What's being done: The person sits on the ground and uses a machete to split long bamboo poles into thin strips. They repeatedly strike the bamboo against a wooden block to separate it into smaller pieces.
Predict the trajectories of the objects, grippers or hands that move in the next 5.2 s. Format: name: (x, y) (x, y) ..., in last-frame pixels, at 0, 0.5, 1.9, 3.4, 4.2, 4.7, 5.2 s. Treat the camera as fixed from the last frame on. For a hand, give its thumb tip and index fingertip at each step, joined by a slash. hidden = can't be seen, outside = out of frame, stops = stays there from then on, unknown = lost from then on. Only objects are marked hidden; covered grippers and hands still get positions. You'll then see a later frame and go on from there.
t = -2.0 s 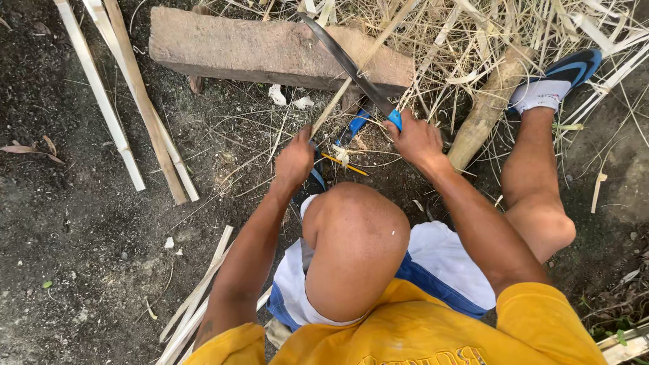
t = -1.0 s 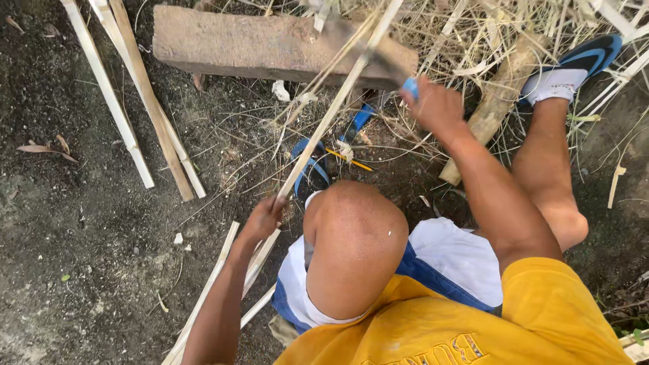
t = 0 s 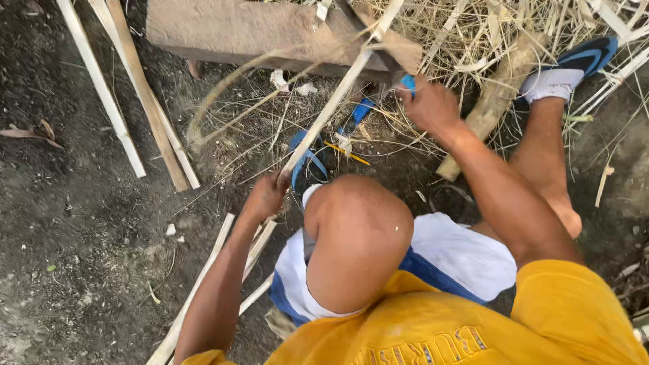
machete with blue handle: (377, 49) (346, 100) (450, 39) (419, 35) (364, 65) (307, 138) (304, 143)
thin pale bamboo strip: (330, 106) (335, 113) (336, 118) (325, 124) (307, 155) (300, 159) (331, 116)
left hand: (290, 178)/(287, 188) (293, 178)/(290, 184) (281, 191)/(271, 190) (274, 205)/(273, 222) (285, 197)/(276, 187) (295, 168)/(288, 174) (305, 165)/(307, 171)
right hand: (398, 98)/(409, 106) (382, 132)/(396, 126) (447, 81)/(462, 92) (429, 71)/(435, 83) (385, 111)/(402, 114) (360, 156)/(378, 147) (355, 168)/(371, 157)

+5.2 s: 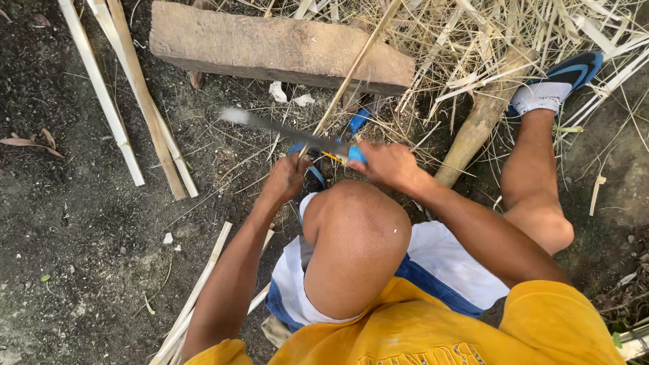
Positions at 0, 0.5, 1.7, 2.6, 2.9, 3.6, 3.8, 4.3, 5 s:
machete with blue handle: (302, 137) (397, 47) (328, 114) (350, 65) (299, 96) (245, 139) (239, 142) (229, 138) (308, 86)
thin pale bamboo strip: (330, 109) (326, 113) (303, 154) (310, 136) (241, 232) outside stops
wide tan bamboo strip: (145, 99) (145, 99) (145, 99) (145, 99) (145, 99) (145, 99) (145, 99) (152, 106) (308, 27)
left hand: (303, 159)/(304, 166) (276, 195)/(278, 206) (292, 168)/(293, 170) (292, 176)/(290, 174) (274, 185)/(274, 189) (220, 210)/(208, 201) (201, 186)/(171, 182) (183, 165)/(175, 173) (279, 162)/(274, 171)
right hand: (354, 163)/(369, 152) (412, 85)/(428, 94) (385, 138)/(388, 127) (380, 112)/(396, 116) (338, 132)/(356, 127) (287, 162)/(303, 152) (283, 163)/(299, 153) (279, 162)/(297, 153) (357, 145)/(376, 132)

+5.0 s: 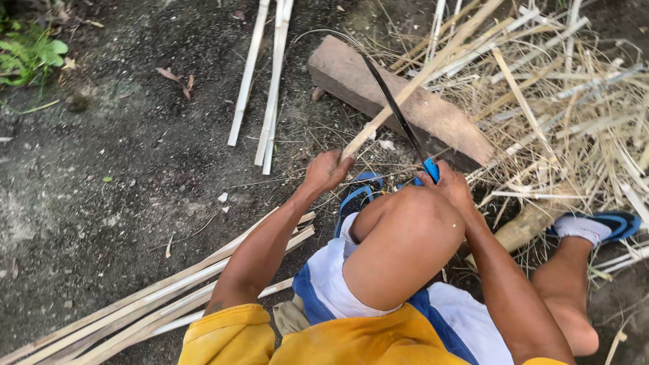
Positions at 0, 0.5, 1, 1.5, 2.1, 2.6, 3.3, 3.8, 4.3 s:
machete with blue handle: (401, 117) (455, 133) (391, 153) (381, 157) (420, 126) (454, 125) (401, 137) (441, 119) (490, 122)
wide tan bamboo strip: (421, 77) (448, 131) (449, 124) (447, 133) (417, 147) (419, 155) (432, 137) (414, 134) (402, 158)
left hand: (353, 159)/(343, 167) (379, 175)/(377, 167) (391, 175)/(377, 168) (387, 179)/(373, 173) (402, 154)/(402, 171) (373, 182)/(374, 188) (396, 168)/(381, 160) (379, 177)/(360, 174) (336, 204)/(324, 193)
right hand: (418, 176)/(436, 174) (467, 189)/(483, 178) (432, 189)/(448, 184) (426, 192)/(441, 193) (440, 169)/(451, 174) (471, 165)/(486, 170) (430, 180)/(446, 175) (461, 155)/(476, 158) (497, 161)/(513, 169)

